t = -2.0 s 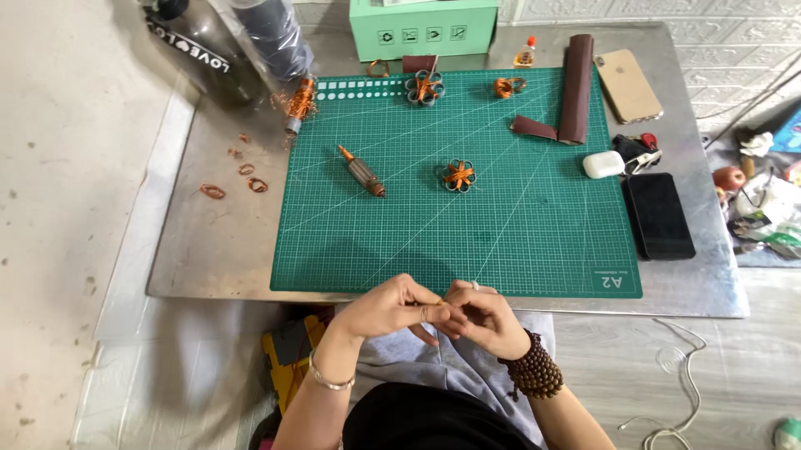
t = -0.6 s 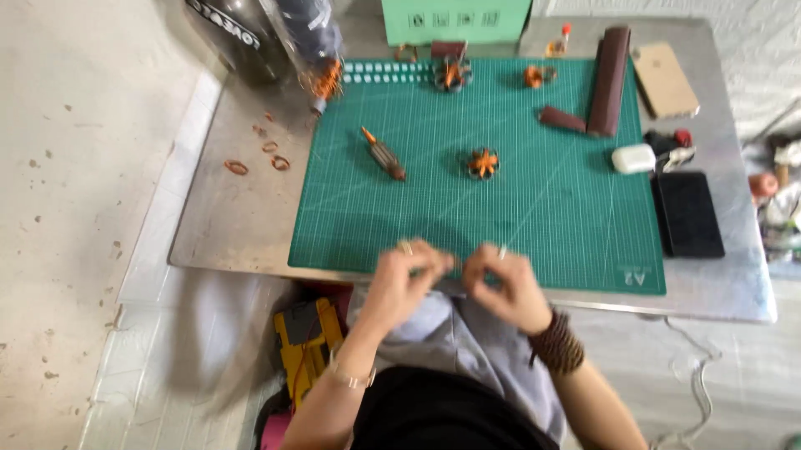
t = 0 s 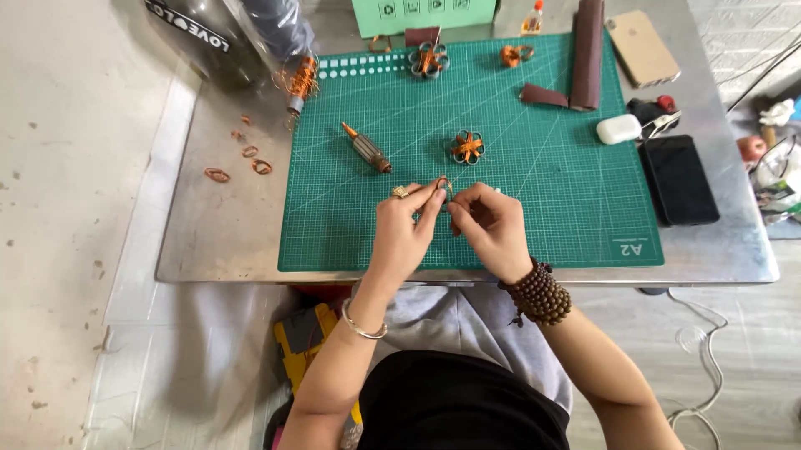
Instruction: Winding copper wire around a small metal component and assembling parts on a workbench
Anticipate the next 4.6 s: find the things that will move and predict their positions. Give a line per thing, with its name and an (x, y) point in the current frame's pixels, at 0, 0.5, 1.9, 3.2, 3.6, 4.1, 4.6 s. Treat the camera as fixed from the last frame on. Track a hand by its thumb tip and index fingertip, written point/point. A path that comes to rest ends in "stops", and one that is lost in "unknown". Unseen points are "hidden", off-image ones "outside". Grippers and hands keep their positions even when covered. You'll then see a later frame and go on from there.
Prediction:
flower-shaped ring assembly wound with copper wire: (467, 148) (467, 148) (482, 149) (473, 217) (463, 203) (462, 211) (453, 206)
oval copper wire coil: (444, 189) (302, 165) (311, 172) stops
thin copper wire strand: hidden hidden (510, 137) hidden hidden hidden (473, 220)
left hand: (445, 193)/(448, 185) (299, 165)/(301, 167) (482, 168)/(471, 143) (454, 228)/(478, 195) (461, 224)/(450, 174) (465, 221)/(469, 192) (449, 211)/(461, 202)
right hand: (449, 206)/(452, 216) (478, 158)/(485, 150) (522, 129)/(521, 138) (479, 219)/(479, 212) (469, 214)/(472, 209) (481, 220)/(482, 219) (488, 222)/(489, 226)

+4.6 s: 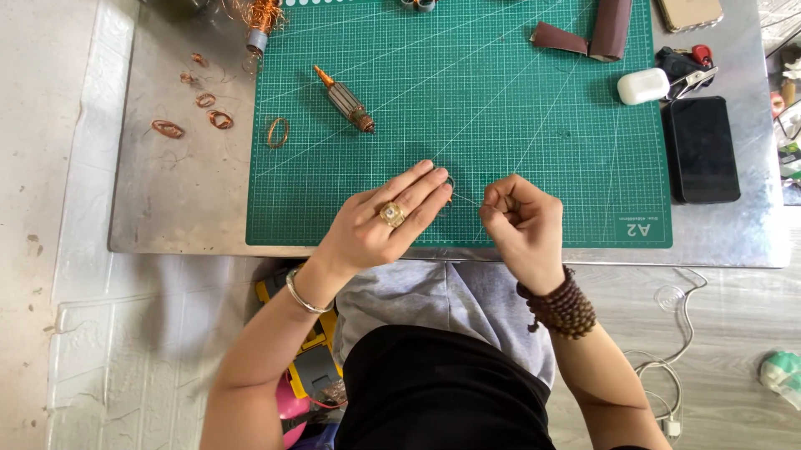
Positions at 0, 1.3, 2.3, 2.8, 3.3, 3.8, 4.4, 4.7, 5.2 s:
flower-shaped ring assembly wound with copper wire: (444, 191) (414, 221) (414, 195) (401, 191) (399, 206) (397, 218) (379, 213) (369, 204) (425, 199)
thin copper wire strand: (467, 200) (439, 216) (477, 223) (471, 222) (465, 222) (460, 222) hidden hidden hidden
left hand: (439, 196)/(455, 187) (423, 225)/(429, 211) (417, 199)/(434, 196) (418, 195)/(430, 193) (403, 208)/(418, 204) (396, 218)/(416, 208) (386, 211)/(392, 205) (374, 197)/(369, 185) (435, 200)/(448, 185)
right hand: (484, 203)/(485, 208) (444, 223)/(443, 221) (528, 240)/(520, 243) (619, 216)/(621, 207) (434, 217)/(437, 214) (502, 219)/(501, 217) (589, 226)/(593, 225) (608, 226)/(602, 220) (488, 178)/(462, 166)

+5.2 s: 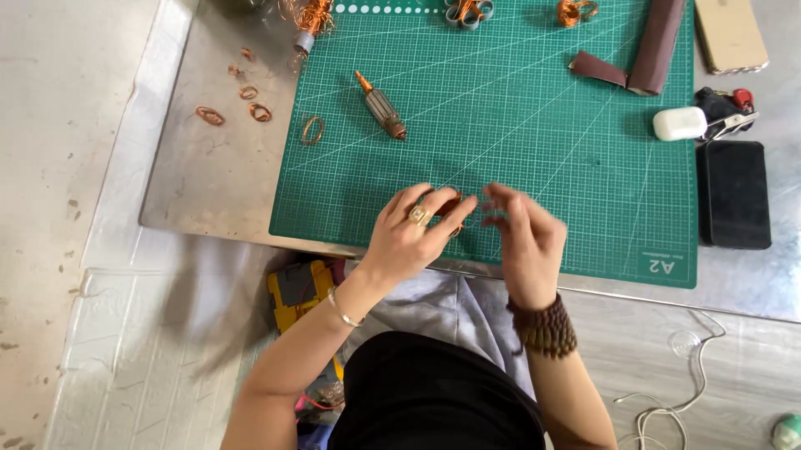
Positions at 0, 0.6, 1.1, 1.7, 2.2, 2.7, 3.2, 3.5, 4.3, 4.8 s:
flower-shaped ring assembly wound with copper wire: (451, 212) (493, 164) (480, 155) stops
motor armature with copper-wrapped tip: (382, 108) (382, 108) (382, 108) (382, 108) (382, 108) (382, 108) (382, 108) (386, 118) outside outside
thin copper wire strand: hidden hidden (473, 127) (448, 162) (425, 166) (427, 166) (451, 143) (465, 118) outside outside
left hand: (460, 214)/(475, 201) (498, 202)/(491, 152) (470, 155)/(469, 137) (445, 162)/(446, 163) (409, 164)/(416, 165) (407, 173)/(413, 172) (382, 142)/(387, 139) (381, 133)/(394, 111) outside outside
right hand: (516, 198)/(490, 184) (566, 92)/(542, 97) (471, 167)/(467, 180) (455, 195)/(451, 173) (448, 171)/(440, 172) (444, 166)/(440, 164) (459, 145)/(454, 143) (472, 123)/(466, 117) outside outside

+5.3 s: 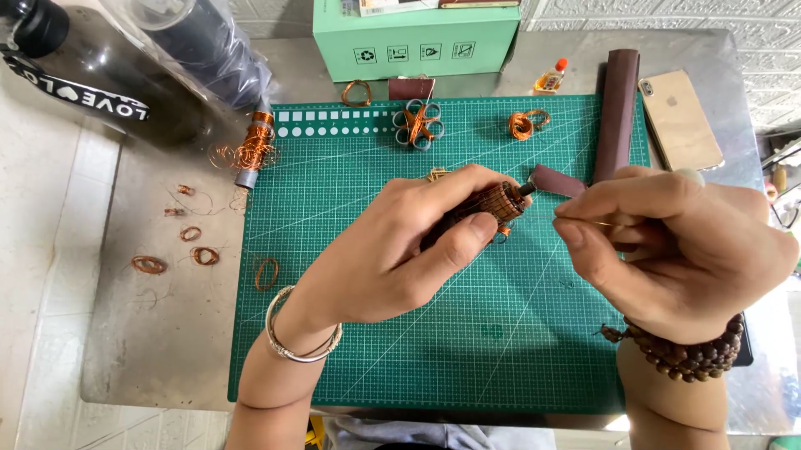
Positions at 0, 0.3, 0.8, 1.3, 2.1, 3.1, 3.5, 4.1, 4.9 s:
motor armature with copper-wrapped tip: (478, 210) (480, 217) (480, 223) (475, 234) (470, 241) (483, 261) (482, 262) (450, 206) hidden
thin copper wire strand: (576, 221) (573, 220) (551, 221) (528, 238) (522, 240) (509, 236) (505, 225) (515, 249) (528, 284)
left hand: (493, 224)/(518, 215) (495, 233)/(523, 222) (497, 238)/(515, 246) (498, 248)/(479, 251) (497, 254)/(470, 257) (503, 275)/(472, 262) (496, 280)/(470, 268) (461, 217)/(449, 238) (420, 246)/(439, 206)
right hand: (563, 213)/(576, 199) (559, 217)/(578, 206) (548, 220)/(568, 208) (533, 239)/(546, 230) (527, 243)/(547, 236) (515, 234)/(522, 224) (510, 224)/(515, 215) (559, 235)/(554, 229) (550, 285)/(541, 273)

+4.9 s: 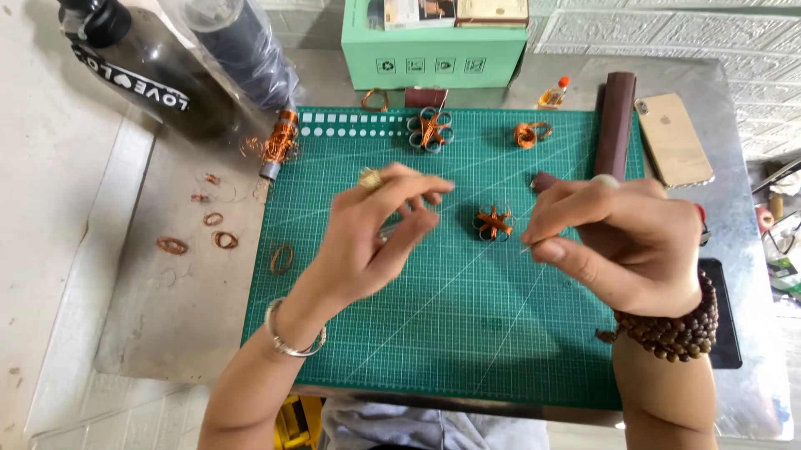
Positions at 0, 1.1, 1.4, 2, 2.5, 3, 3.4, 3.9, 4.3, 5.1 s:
black smartphone: (720, 315) (720, 315) (720, 315) (720, 315) (720, 315) (720, 315) (720, 315) (720, 315) (720, 315) (700, 303)
thin copper wire strand: (524, 249) (509, 243) (515, 252) (507, 233) (506, 234) (480, 218) hidden hidden hidden hidden
left hand: (431, 217)/(448, 188) (502, 257)/(492, 232) (513, 263)/(501, 245) (492, 237)/(495, 219) (497, 235)/(505, 212) (471, 216)/(461, 213) (385, 164)/(384, 161) (295, 208)/(285, 195) (465, 259)/(481, 220) (439, 256)/(443, 251)
right hand: (543, 248)/(536, 241) (516, 245)/(529, 245) (515, 254)/(534, 251) (516, 231)/(516, 232) (517, 246)/(516, 234) (491, 212)/(494, 210) (505, 211)/(513, 215) (489, 210)/(494, 208) (484, 253)/(487, 249) (670, 327)/(729, 303)

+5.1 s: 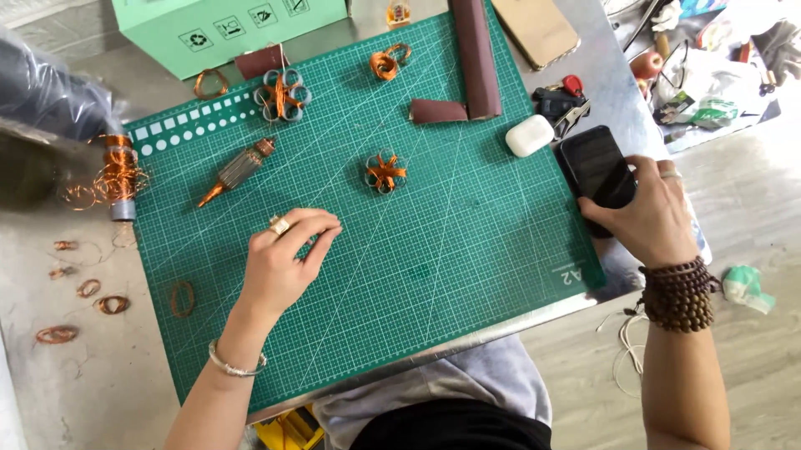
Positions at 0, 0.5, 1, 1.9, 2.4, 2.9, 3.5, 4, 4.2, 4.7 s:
motor armature with copper-wrapped tip: (239, 170) (239, 170) (239, 170) (239, 170) (239, 170) (249, 156) (171, 114) (209, 148) (222, 160) (226, 169)
black smartphone: (597, 172) (612, 160) (622, 167) (565, 188) stops
left hand: (335, 230)/(337, 224) (330, 233)/(330, 227) (333, 234)/(332, 231) (337, 256)/(338, 247) (294, 207)/(295, 206) (261, 170)/(249, 149) (206, 120)/(207, 65) (238, 153)/(218, 121) (250, 162)/(229, 126) (256, 174)/(241, 137)
right hand: (581, 205)/(626, 161) (592, 202)/(647, 150) (596, 206)/(667, 152) (584, 169)/(609, 129) (321, 192)/(316, 190) (314, 129)/(312, 134) (299, 114)/(279, 90) (303, 134)/(312, 126) (297, 137)/(301, 134) (298, 147)/(311, 137)

